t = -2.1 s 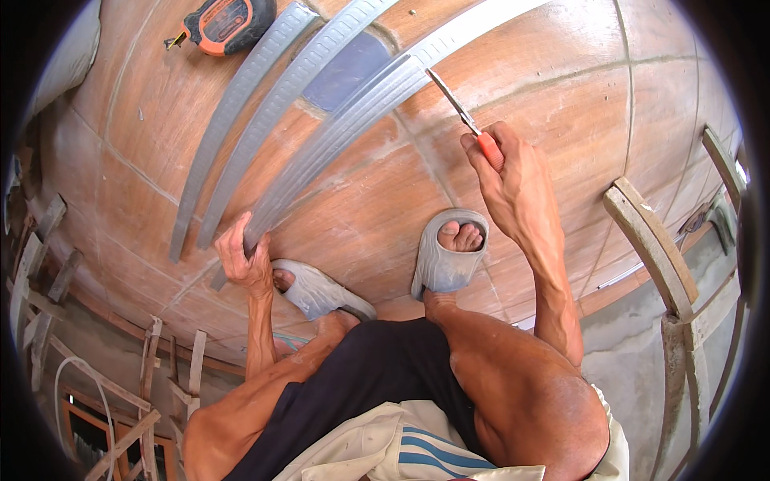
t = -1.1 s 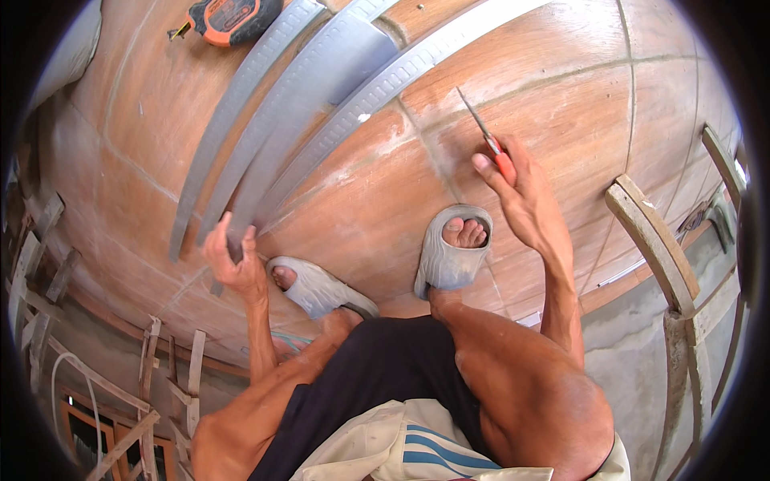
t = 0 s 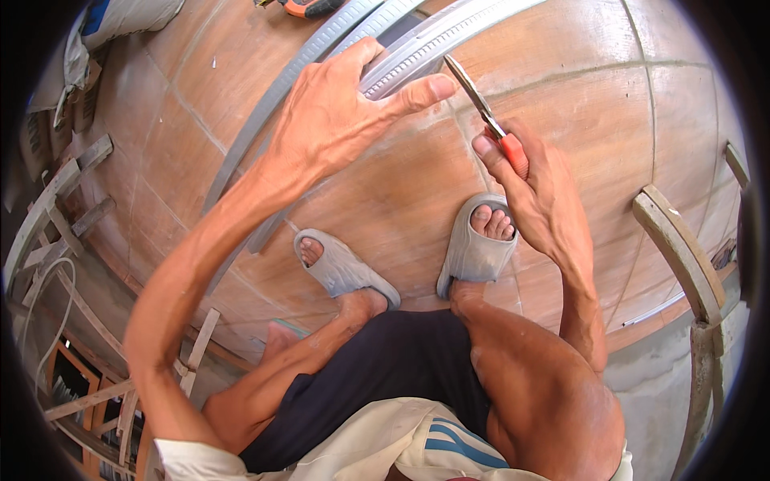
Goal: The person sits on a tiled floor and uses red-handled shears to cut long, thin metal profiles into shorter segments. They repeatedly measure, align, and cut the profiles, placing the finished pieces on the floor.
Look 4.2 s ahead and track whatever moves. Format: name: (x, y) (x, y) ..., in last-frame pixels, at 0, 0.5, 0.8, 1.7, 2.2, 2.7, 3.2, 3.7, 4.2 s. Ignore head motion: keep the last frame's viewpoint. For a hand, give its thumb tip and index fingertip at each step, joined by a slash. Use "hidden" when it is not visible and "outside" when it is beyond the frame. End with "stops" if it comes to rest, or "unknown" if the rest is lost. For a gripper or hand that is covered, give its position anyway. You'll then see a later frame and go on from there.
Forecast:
red-handled shears: (497, 130) (485, 155) (491, 158) (488, 159) (490, 161) (492, 170) (487, 165) stops
ribbed silver metal profile: (421, 51) (423, 84) (426, 84) (422, 82) (427, 86) (431, 86) (429, 88) (433, 89) (434, 94)
left hand: (447, 95)/(385, 85) (456, 131)/(376, 107) (465, 135)/(375, 107) (461, 135)/(365, 109) (454, 140)/(376, 117) (434, 120)/(390, 111) (468, 153)/(417, 119) stops
right hand: (482, 141)/(492, 151) (469, 171)/(486, 172) (473, 171)/(489, 176) (471, 167)/(493, 188) (474, 170)/(494, 188) (471, 198)/(486, 169) (477, 184)/(484, 173) (475, 183)/(485, 186) (472, 184)/(481, 190)

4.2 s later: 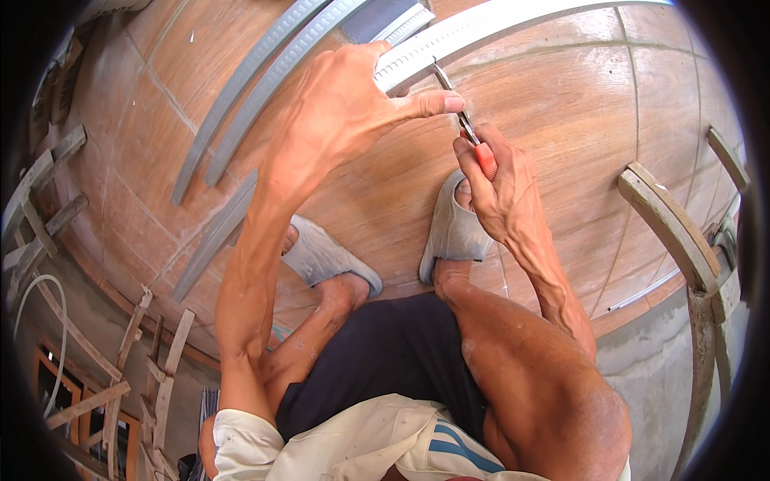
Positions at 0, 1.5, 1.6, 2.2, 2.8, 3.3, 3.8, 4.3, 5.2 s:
red-handled shears: (469, 130) (468, 125) (469, 127) (477, 121) (479, 118) (479, 119) (467, 123) (467, 119) (469, 114)
ribbed silver metal profile: (419, 55) (417, 42) (418, 43) (410, 41) (413, 44) (414, 45) (407, 42) (404, 40) (399, 40)
left hand: (456, 112)/(395, 82) (446, 96)/(401, 81) (447, 99)/(413, 84) (456, 86)/(412, 79) (465, 77)/(408, 58) (457, 79)/(398, 61) (456, 81)/(397, 53) (463, 75)/(400, 55) (439, 77)/(400, 66)
right hand: (460, 148)/(468, 155) (455, 136)/(467, 145) (456, 134)/(467, 140) (465, 136)/(468, 136) (465, 134)/(475, 139) (468, 132)/(476, 143) (457, 138)/(462, 141) (455, 134)/(461, 139) (456, 122)/(468, 129)

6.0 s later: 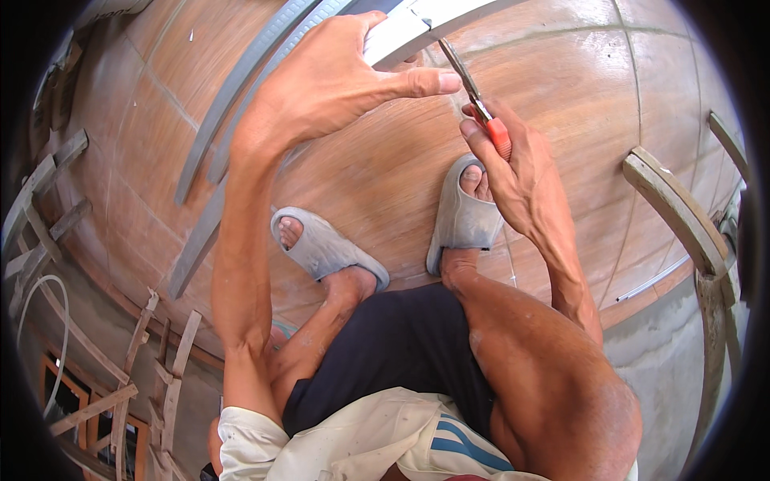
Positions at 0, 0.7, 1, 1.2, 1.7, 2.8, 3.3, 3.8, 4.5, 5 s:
red-handled shears: (481, 108) (483, 112) (481, 115) (487, 118) (485, 114) (514, 115) (481, 110) (549, 96) (496, 121) hidden
ribbed silver metal profile: (403, 36) (415, 43) (418, 46) (422, 47) (408, 48) (310, 142) (292, 147) (288, 74) (289, 51) outside
long silver metal profile: hidden hidden hidden hidden (477, 13) (622, 23) (637, 19) stops
left hand: (456, 82)/(406, 61) (468, 74)/(410, 61) (466, 77)/(401, 53) (470, 83)/(406, 54) (467, 67)/(418, 40) (458, 103)/(448, 50) (455, 110)/(415, 52) (475, 169)/(491, 77) (371, 77)/(370, 68) (394, 132)/(383, 112)
right hand: (468, 124)/(474, 115) (468, 127)/(476, 130) (471, 128)/(480, 137) (474, 129)/(483, 140) (475, 128)/(477, 130) (489, 124)/(492, 121) (465, 124)/(471, 127) (483, 146)/(497, 95) (450, 180)/(463, 140) (650, 14)/outside

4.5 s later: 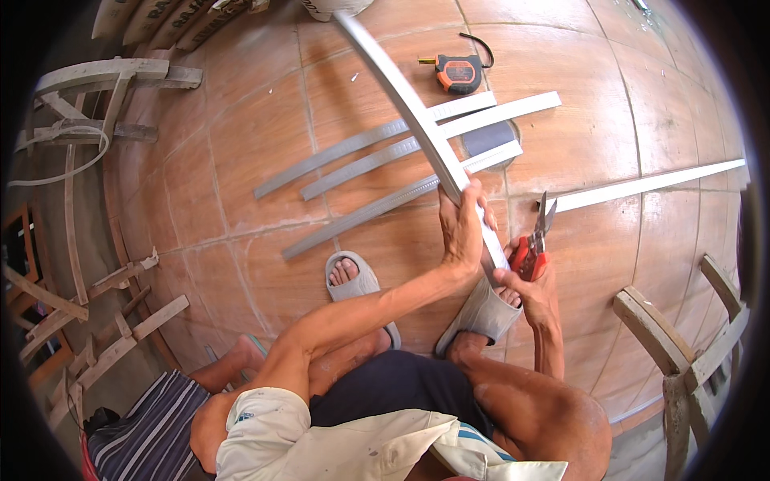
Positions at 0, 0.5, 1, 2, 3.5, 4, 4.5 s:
red-handled shears: (537, 240) (669, 179) (715, 232) (543, 291) (542, 282) stops
ribbed silver metal profile: (431, 138) (568, 113) (618, 168) (536, 108) (541, 144) stops
left hand: (476, 183)/(472, 177) (472, 226)/(467, 210) (425, 118)/(426, 89) (532, 85)/(547, 107) (527, 87)/(543, 104) (522, 92)/(537, 110) (528, 98)/(539, 115)
right hand: (496, 271)/(510, 249) (644, 178)/(640, 154) (687, 230)/(694, 183) (531, 303)/(528, 282) (526, 289)/(526, 293) stops

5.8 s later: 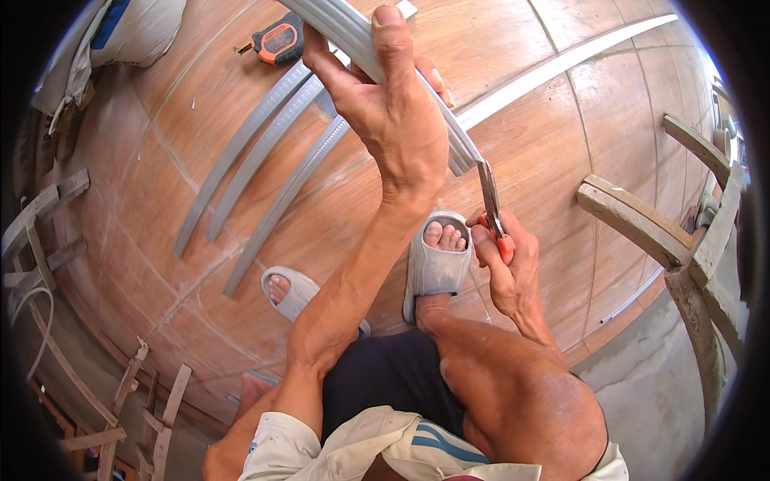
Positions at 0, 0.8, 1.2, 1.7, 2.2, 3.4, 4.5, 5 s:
red-handled shears: (494, 220) (491, 212) (490, 212) (491, 213) (488, 214) (483, 239) (466, 236) (466, 234)
ribbed silver metal profile: (361, 42) (360, 38) (357, 36) (359, 36) (356, 37) (416, 77) (403, 87) (403, 86)
left hand: (385, 2)/(335, 1) (387, 4)/(341, 5) (385, 3)/(334, 3) (386, 4)/(337, 5) (382, 5)/(344, 4) outside/(401, 7) (345, 31)/(400, 19) (349, 33)/(405, 21)
right hand: (476, 232)/(473, 228) (474, 221)/(474, 220) (473, 220)/(473, 219) (475, 219)/(476, 215) (471, 219)/(469, 223) (466, 256)/(457, 236) (451, 253)/(449, 250) (449, 250)/(448, 247)

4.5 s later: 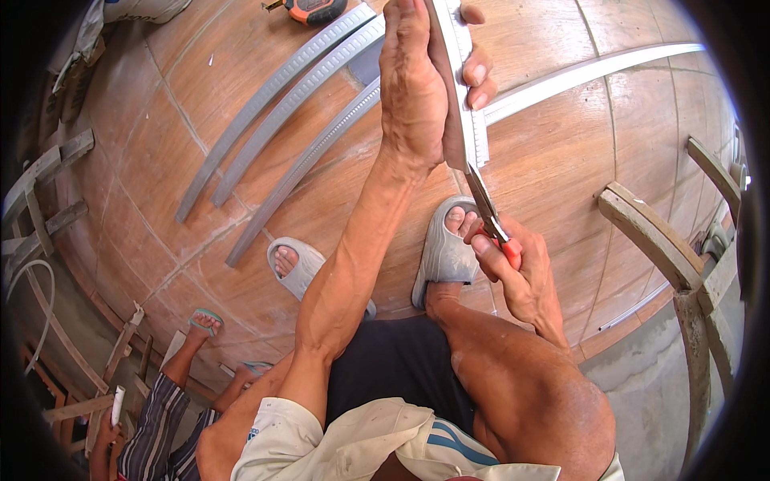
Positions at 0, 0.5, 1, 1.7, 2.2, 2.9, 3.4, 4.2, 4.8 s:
red-handled shears: (494, 226) (494, 225) (493, 225) (489, 225) (511, 211) (515, 209) (514, 207) (517, 205) (512, 216)
ribbed silver metal profile: (454, 60) (454, 59) (452, 60) (445, 60) (411, 24) (411, 28) (406, 30) (412, 32) (437, 61)
left hand: outside outside outside outside/(466, 22) outside (441, 1)/(396, 3) (437, 3)/(388, 10) (446, 9)/(394, 9) (399, 5)/(426, 6)
right hand: (478, 242)/(474, 238) (476, 240)/(473, 236) (476, 237)/(474, 241) (473, 235)/(475, 246) (490, 222)/(485, 218) (497, 219)/(493, 216) (496, 217)/(492, 217) (500, 215)/(500, 221) (492, 233)/(482, 216)

